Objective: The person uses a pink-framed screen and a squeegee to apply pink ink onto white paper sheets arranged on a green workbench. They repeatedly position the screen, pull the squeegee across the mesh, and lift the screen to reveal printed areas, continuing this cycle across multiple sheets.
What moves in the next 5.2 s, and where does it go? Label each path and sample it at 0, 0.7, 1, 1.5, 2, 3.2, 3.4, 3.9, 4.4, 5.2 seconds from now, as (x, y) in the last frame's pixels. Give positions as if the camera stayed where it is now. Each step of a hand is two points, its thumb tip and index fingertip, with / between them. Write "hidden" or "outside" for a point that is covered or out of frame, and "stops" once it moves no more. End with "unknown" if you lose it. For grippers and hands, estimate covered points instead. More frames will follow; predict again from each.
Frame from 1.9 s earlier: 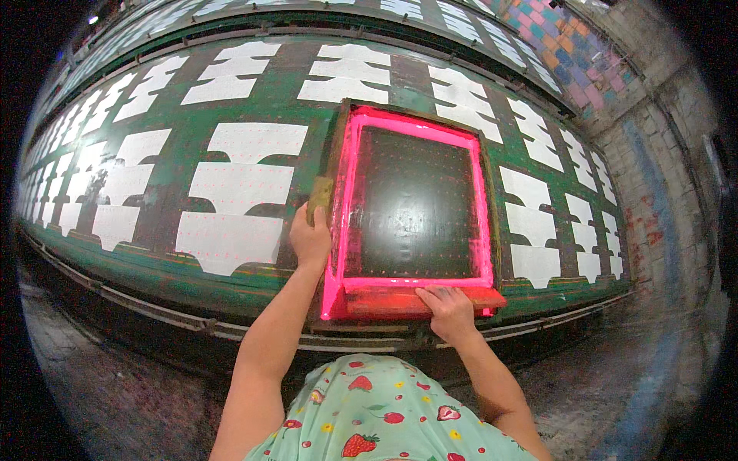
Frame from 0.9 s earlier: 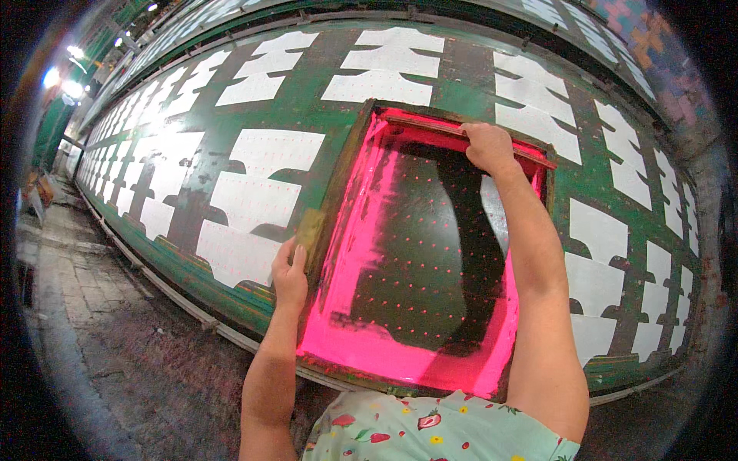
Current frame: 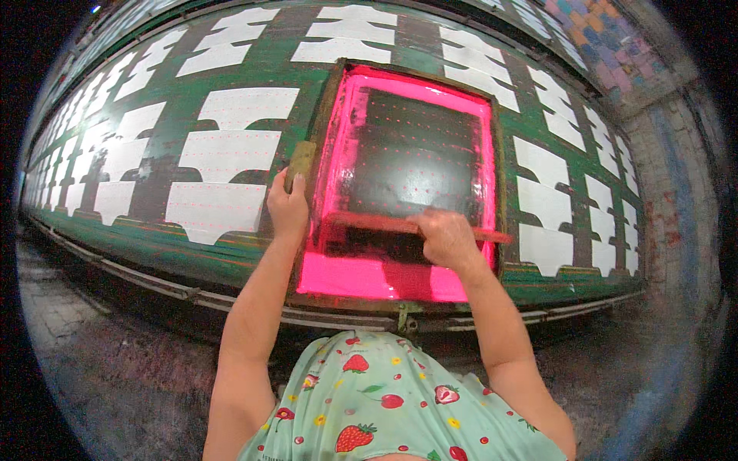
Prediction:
wooden printing screen with pink ink: (409, 179) (407, 184) (420, 190) (408, 183) (423, 184) (547, 213) (550, 214) (543, 208) (544, 211) (534, 207)
red ink-stained squeegee: (417, 227) (410, 294) (414, 293) (400, 292) (406, 297) (538, 299) (538, 295) (545, 286) (545, 290) (540, 155)
left hand: (298, 175)/(287, 167) (303, 178)/(284, 164) (292, 176)/(273, 171) (295, 182)/(281, 177) (291, 182)/(285, 176) (485, 212)/(472, 205) (483, 209)/(470, 204) (490, 207)/(471, 203) (489, 203)/(472, 193) (473, 209)/(464, 202)
right hand: (429, 234)/(415, 221) (414, 321)/(419, 296) (491, 289)/(498, 275) (481, 277)/(483, 264) (494, 273)/(495, 262) (574, 279)/(575, 270) (575, 281)/(581, 269) (557, 296)/(553, 284) (556, 294)/(551, 283) (543, 159)/(539, 153)

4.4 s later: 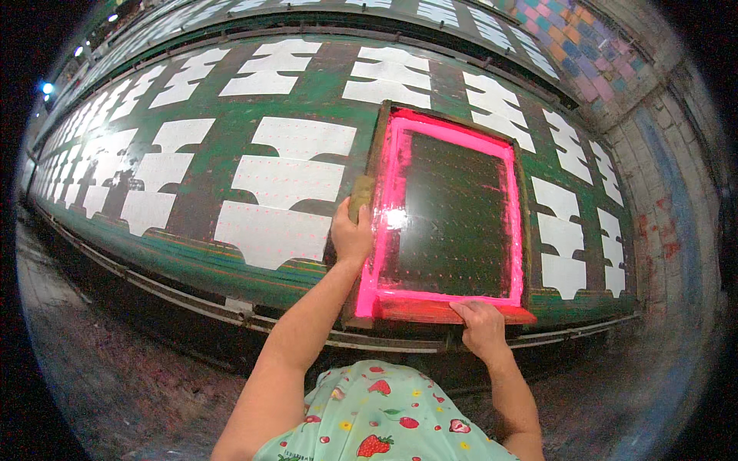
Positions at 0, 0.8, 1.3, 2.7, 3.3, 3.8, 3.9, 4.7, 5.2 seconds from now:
wooden printing screen with pink ink: (445, 214) (442, 214) (439, 210) (445, 222) (454, 221) (452, 221) (454, 220) (535, 228) (562, 240)
red ink-stained squeegee: (454, 313) (457, 156) (456, 136) (448, 316) (442, 317) (445, 325) (447, 324) (534, 315) (559, 317)
left hand: (363, 207)/(349, 199) (338, 213)/(336, 207) (334, 215)/(332, 210) (358, 207)/(336, 200) (346, 208)/(330, 207) (347, 214)/(336, 213) (347, 213)/(337, 212) (463, 216)/(449, 211) (513, 240)/(501, 237)
right hand: (467, 318)/(455, 303) (460, 160)/(454, 154) (463, 139)/(454, 132) (442, 337)/(450, 311) (514, 304)/(514, 292) (516, 302)/(515, 294) (520, 301)/(519, 294) (568, 295)/(568, 287) (588, 300)/(588, 293)

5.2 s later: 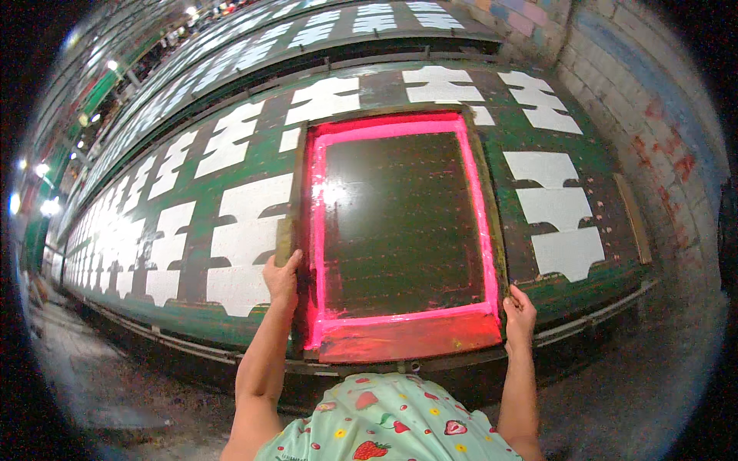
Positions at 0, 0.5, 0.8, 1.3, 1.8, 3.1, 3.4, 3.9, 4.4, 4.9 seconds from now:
red ink-stained squeegee: (412, 339) (413, 338) (412, 328) (417, 333) (410, 255) (403, 185) (411, 254) (415, 332) (419, 339) (409, 343)
left hand: (298, 253)/(293, 252) (309, 250)/(302, 251) (314, 250)/(304, 251) (312, 243)/(302, 242) (303, 248)/(299, 245) (291, 257)/(292, 257) (298, 249)/(294, 245) (311, 245)/(292, 238) (301, 247)/(291, 250) (300, 250)/(296, 251)
right hand: (505, 300)/(511, 286) (445, 355)/(438, 338) (430, 340)/(415, 327) (428, 337)/(411, 323) (418, 259)/(402, 248) (405, 186)/(398, 182) (416, 258)/(404, 253) (405, 348)/(405, 328) (470, 340)/(471, 324) (499, 309)/(500, 297)

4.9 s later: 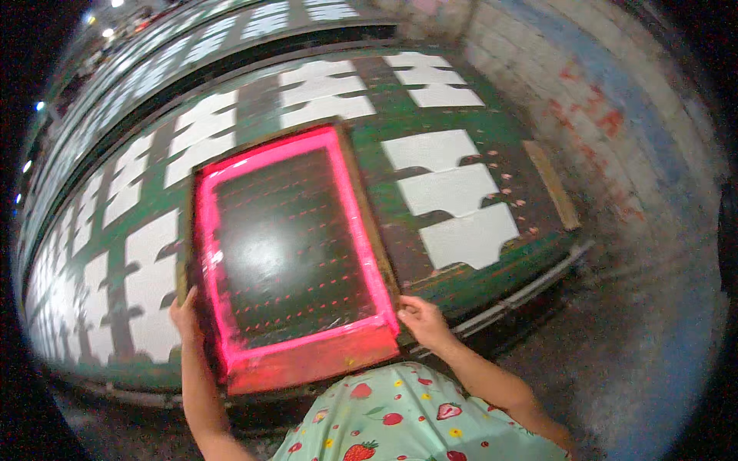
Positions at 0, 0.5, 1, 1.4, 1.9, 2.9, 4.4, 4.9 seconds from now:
wooden printing screen with pink ink: (288, 254) (294, 253) (364, 224) (446, 201) (465, 199) (456, 206) (440, 200) (448, 201)
red ink-stained squeegee: (314, 361) (313, 364) (383, 329) (457, 307) (475, 300) (495, 279) (415, 122) (444, 179)
left hand: (194, 287)/(193, 287) (189, 289)/(189, 288) (236, 258)/(229, 255) (336, 240)/(324, 238) (363, 235)/(351, 235) (378, 225)/(349, 227) (356, 249)/(347, 250) (356, 240)/(344, 241)
right hand: (399, 312)/(400, 298) (401, 303)/(399, 297) (469, 261)/(467, 256) (518, 246)/(516, 242) (534, 246)/(534, 237) (509, 281)/(492, 274) (423, 119)/(414, 116) (455, 175)/(447, 173)

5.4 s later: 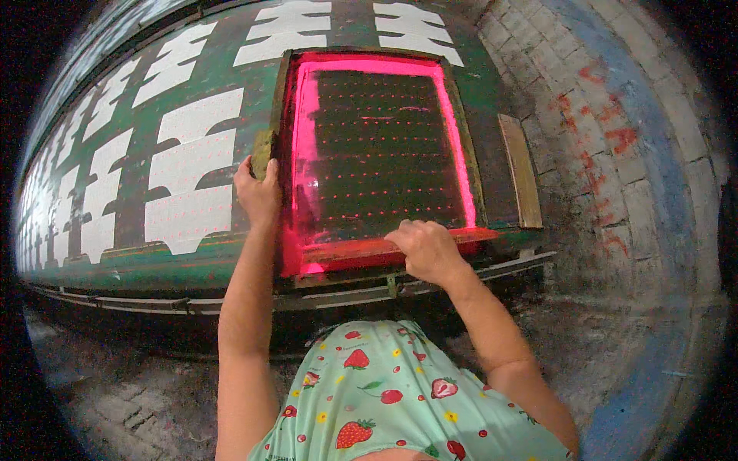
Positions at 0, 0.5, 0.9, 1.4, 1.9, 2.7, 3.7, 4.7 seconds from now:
wooden printing screen with pink ink: (378, 156) (377, 160) (356, 162) (378, 159) (419, 148) (545, 168) (501, 73) outside
red ink-stained squeegee: (400, 245) (395, 263) (396, 262) (394, 266) (438, 259) (567, 247) (544, 134) (477, 25)
left hand: (271, 161)/(249, 157) (265, 163)/(245, 167) (252, 165)/(242, 174) (253, 171)/(248, 178) (266, 170)/(258, 173) (479, 186)/(464, 184) (458, 106)/(444, 106) (428, 1)/(419, 4)
right hand: (405, 245)/(394, 239) (417, 284)/(418, 260) (480, 239)/(475, 228) (462, 237)/(460, 228) (512, 201)/(505, 219) (582, 203)/(574, 204) (543, 93)/(538, 95) outside

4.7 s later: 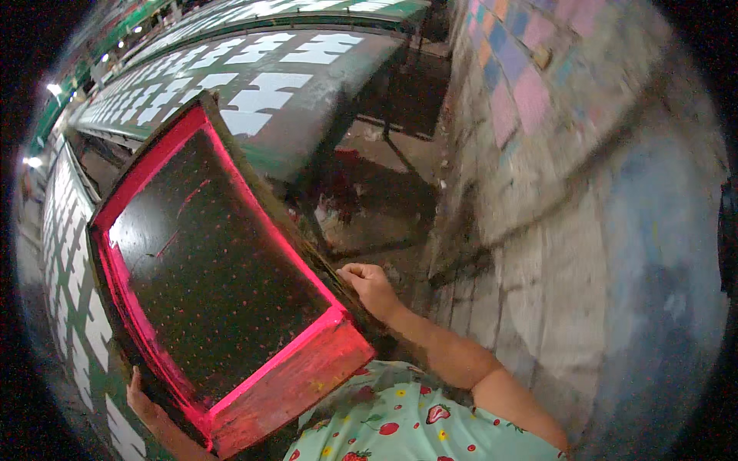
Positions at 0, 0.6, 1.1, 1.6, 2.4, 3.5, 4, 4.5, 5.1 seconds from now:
wooden printing screen with pink ink: (217, 274) (310, 89) (342, 47) (354, 28) (374, 22) (354, 52) (331, 47) stops
red ink-stained squeegee: (295, 390) (354, 155) (384, 84) (391, 52) (420, 44) (383, 50) (355, 41) (349, 39) (346, 29)
left hand: (138, 376)/(138, 369) (205, 154)/(201, 158) (262, 87)/(259, 91) (298, 54)/(293, 58) (370, 40)/(363, 46) (421, 70)/(437, 86) (386, 56)/(395, 64) (377, 55)/(393, 66) (370, 55)/(376, 61)
right hand: (338, 280)/(337, 292) (398, 91)/(395, 100) (408, 47)/(405, 51) (405, 27)/(403, 30) (404, 16)/(397, 18) (341, 33)/(331, 41) (313, 35)/(305, 41) (314, 32)/(303, 34) (345, 30)/(344, 34)

